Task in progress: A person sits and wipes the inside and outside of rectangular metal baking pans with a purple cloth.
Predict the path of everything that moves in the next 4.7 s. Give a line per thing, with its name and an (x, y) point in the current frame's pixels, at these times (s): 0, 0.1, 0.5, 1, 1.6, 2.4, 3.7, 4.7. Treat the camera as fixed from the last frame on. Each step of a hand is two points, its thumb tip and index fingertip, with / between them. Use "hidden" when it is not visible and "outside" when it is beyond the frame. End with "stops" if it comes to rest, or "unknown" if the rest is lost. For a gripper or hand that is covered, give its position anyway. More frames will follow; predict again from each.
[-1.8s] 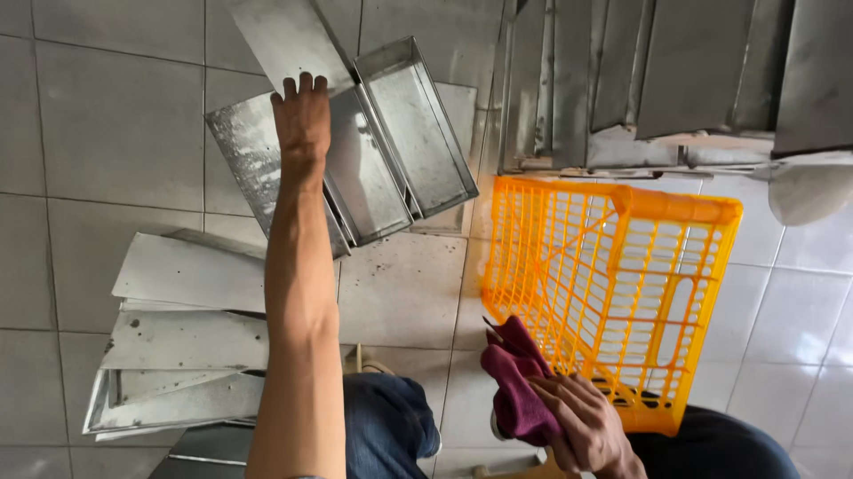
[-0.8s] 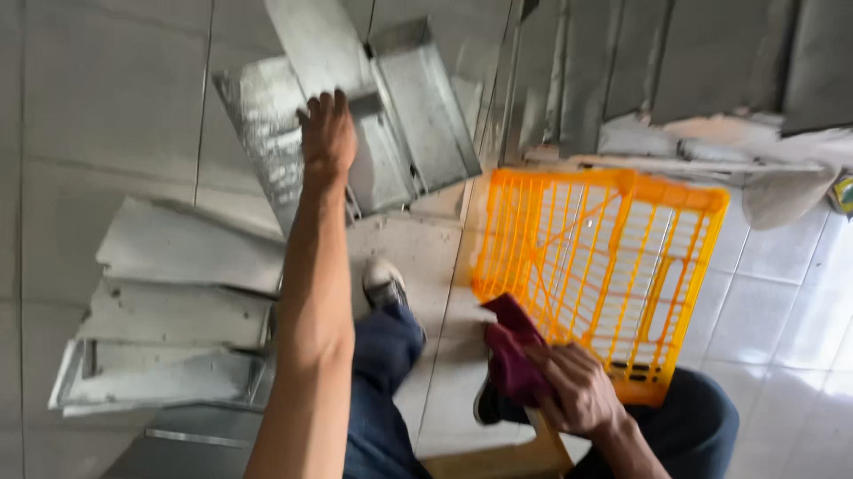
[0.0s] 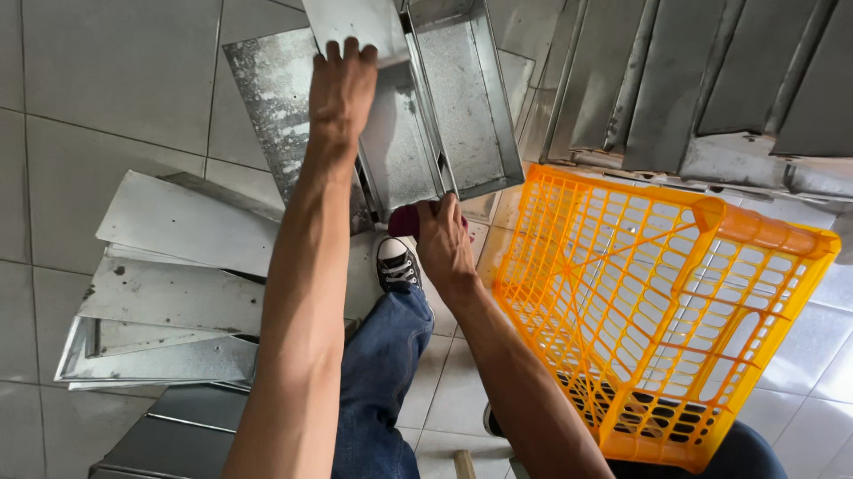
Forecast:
purple cloth: (407, 221) (402, 221) (407, 219) (414, 232) outside outside (771, 452) (703, 464)
flat rectangular metal pan lid: (352, 19) (342, 3) outside (388, 82) (555, 372) outside (741, 425) (764, 459)
left hand: (363, 81)/(360, 64) (348, 52)/(348, 39) (341, 35)/(345, 15) outside outside (594, 467)/(608, 404) (605, 428)/(598, 394) (620, 457)/(617, 423)
right hand: (423, 223)/(420, 208) (428, 227)/(417, 206) (436, 223)/(419, 203) (440, 235)/(423, 212) outside outside (739, 463)/(740, 403) outside/(623, 469)

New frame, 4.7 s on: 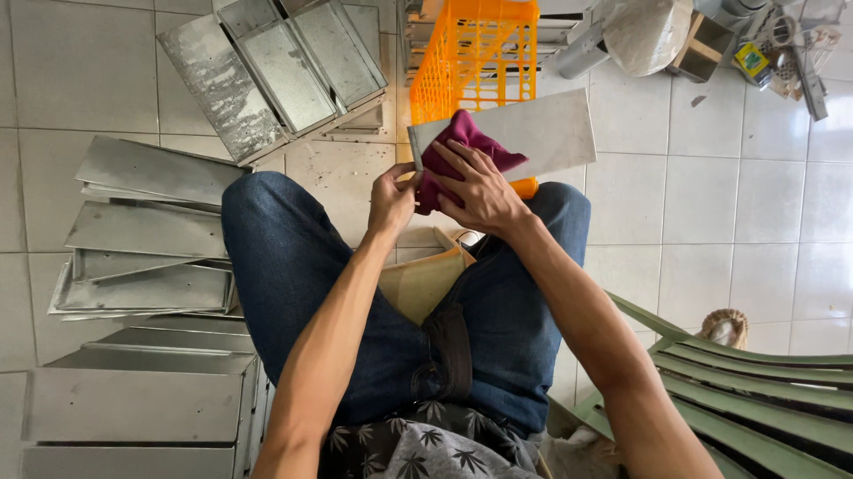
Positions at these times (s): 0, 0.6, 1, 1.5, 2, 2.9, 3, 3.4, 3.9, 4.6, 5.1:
purple cloth: (462, 150) (490, 143) (456, 128) (458, 125) (543, 149) (541, 144) (528, 139) (526, 136) (486, 134) (509, 137) (528, 160)
flat rectangular metal pan lid: (504, 144) (505, 140) (504, 146) (506, 144) (505, 154) (480, 149) (481, 150) (458, 148) (466, 155) (447, 140) (443, 139)
left hand: (425, 173)/(426, 163) (425, 168)/(427, 164) (432, 178)/(425, 157) (434, 173)/(420, 152) (438, 181)/(430, 156) (406, 176)/(398, 156) (409, 177)/(400, 157) (387, 169)/(378, 148) (378, 153)/(370, 157) (367, 156)/(363, 161) (367, 155)/(363, 157)
right hand: (438, 197)/(428, 178) (521, 116)/(502, 110) (428, 167)/(427, 146) (430, 155)/(421, 121) (552, 127)/(559, 104) (550, 116)/(560, 101) (502, 134)/(510, 117) (520, 115)/(529, 91) (444, 159)/(452, 136) (483, 136)/(500, 109) (570, 104)/(575, 112)

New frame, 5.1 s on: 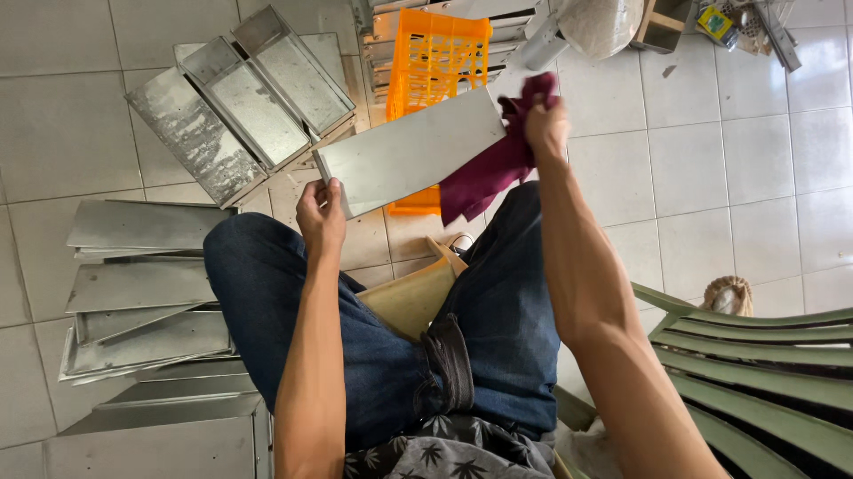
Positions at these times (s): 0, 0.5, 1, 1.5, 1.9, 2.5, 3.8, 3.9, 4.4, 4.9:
purple cloth: (500, 157) (456, 135) (542, 136) (656, 94) (473, 108) (444, 152) (465, 120) (442, 149) (431, 209) (497, 116)
flat rectangular metal pan lid: (411, 152) (414, 155) (441, 138) (444, 150) (425, 159) (436, 150) (435, 153) (439, 147) (449, 147) (439, 148)
left hand: (336, 180)/(334, 182) (345, 179)/(346, 182) (340, 183)/(341, 172) (377, 204)/(391, 197) (351, 224)/(356, 192) (366, 200)/(363, 193) (367, 201)/(363, 197) (370, 201)/(369, 192) (368, 193)/(371, 187) (370, 185)/(375, 185)
right hand: (531, 97)/(538, 103) (436, 131)/(453, 88) (572, 91)/(553, 97) (715, 95)/(686, 59) (475, 118)/(491, 84) (401, 182)/(403, 149) (447, 137)/(454, 112) (412, 170)/(415, 141) (426, 218)/(406, 212) (497, 119)/(502, 104)

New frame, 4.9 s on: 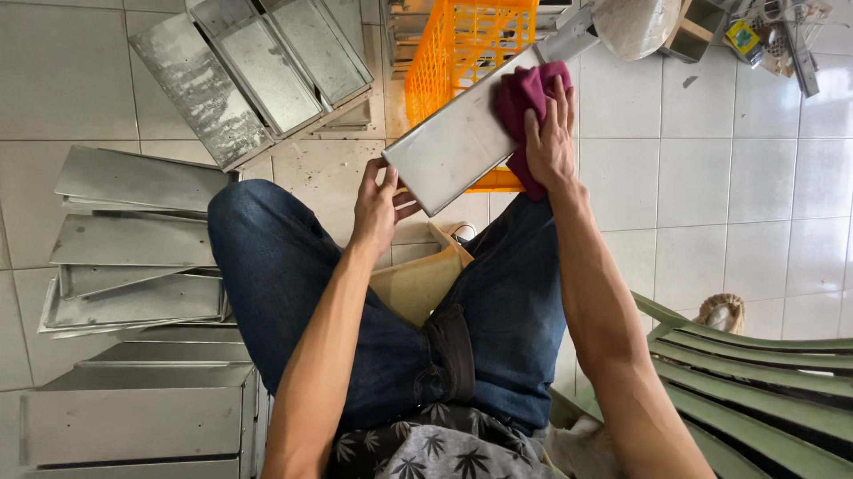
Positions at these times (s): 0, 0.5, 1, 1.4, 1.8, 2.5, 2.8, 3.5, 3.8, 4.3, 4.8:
purple cloth: (530, 109) (465, 169) (461, 175) (509, 129) (489, 143) (468, 150) (456, 159) (459, 161) (491, 150) (558, 141) (545, 150)
flat rectangular metal pan lid: (469, 136) (482, 130) (491, 137) (481, 140) (485, 144) (482, 148) (483, 142) (487, 142) (486, 148) (485, 151) (474, 157)
right hand: (531, 112)/(537, 97) (434, 222)/(427, 199) (429, 231)/(418, 209) (498, 161)/(486, 145) (475, 185)/(466, 165) (463, 198)/(446, 177) (440, 209)/(426, 190) (443, 204)/(432, 181) (476, 186)/(465, 169) (544, 154)/(538, 133) (541, 168)/(530, 150)

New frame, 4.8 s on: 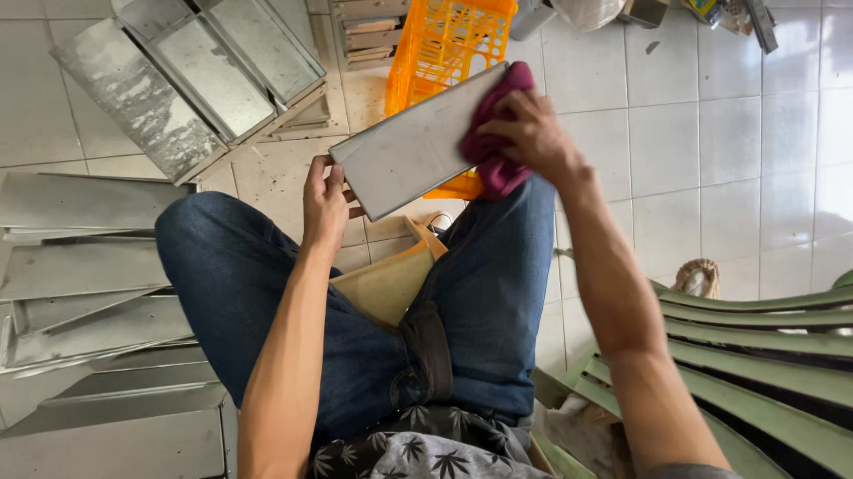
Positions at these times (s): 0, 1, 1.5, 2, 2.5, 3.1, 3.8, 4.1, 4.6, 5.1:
purple cloth: (501, 129) (500, 87) (493, 62) (495, 62) (513, 94) (494, 58) (487, 77) (483, 71) (488, 81) (490, 79)
flat rectangular metal pan lid: (429, 142) (423, 126) (425, 125) (425, 125) (417, 122) (424, 129) (426, 131) stops
left hand: (332, 166)/(342, 159) (353, 172)/(343, 170) (359, 175)/(346, 180) (362, 174)/(348, 179) (350, 169)/(344, 169) (354, 166)/(346, 168) (357, 167)/(351, 168) (358, 169)/(350, 170) (360, 170)/(352, 171) (364, 171)/(355, 171)
right hand: (500, 148)/(486, 131) (508, 102)/(507, 69) (493, 56)/(509, 43) (476, 36)/(510, 27) (515, 77)/(530, 62) (502, 75)/(485, 49) (473, 96)/(477, 63) (461, 78)/(489, 43) (469, 95)/(470, 61) (480, 87)/(482, 53)

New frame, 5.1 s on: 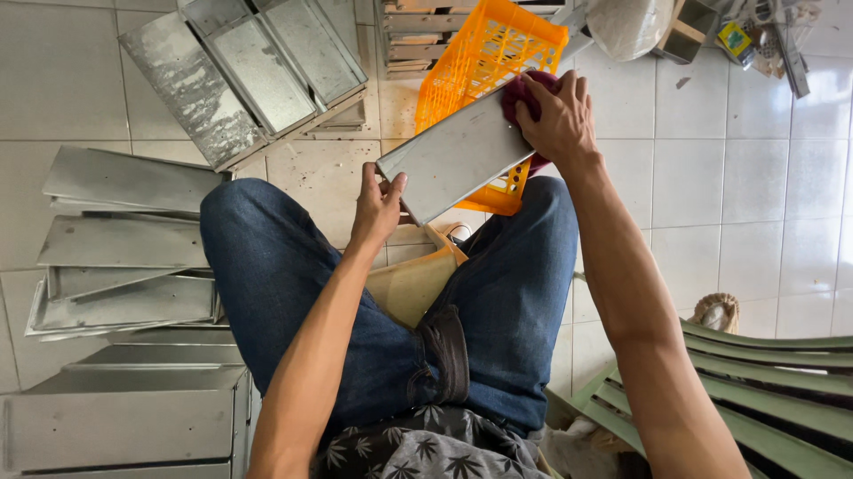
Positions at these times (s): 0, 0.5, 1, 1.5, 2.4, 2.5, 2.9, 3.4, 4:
purple cloth: (529, 98) (515, 122) (482, 148) (482, 146) (463, 151) (459, 155) (532, 112) (466, 168) (680, 133)
flat rectangular metal pan lid: (467, 146) (464, 149) (470, 147) (472, 148) (478, 147) (486, 153) (473, 156) (473, 152) (522, 131)
left hand: (401, 175)/(392, 175) (397, 175)/(385, 175) (399, 176)/(387, 175) (398, 176)/(389, 174) (408, 186)/(398, 177) (410, 194)/(399, 180) (405, 179)/(394, 175) (396, 180)/(389, 174) (439, 206)/(437, 198)
right hand: (519, 105)/(523, 73) (486, 133)/(485, 100) (439, 164)/(437, 134) (446, 158)/(432, 147) (420, 174)/(399, 167) (414, 184)/(392, 178) (520, 118)/(517, 102) (412, 189)/(410, 168) (738, 123)/(738, 123)

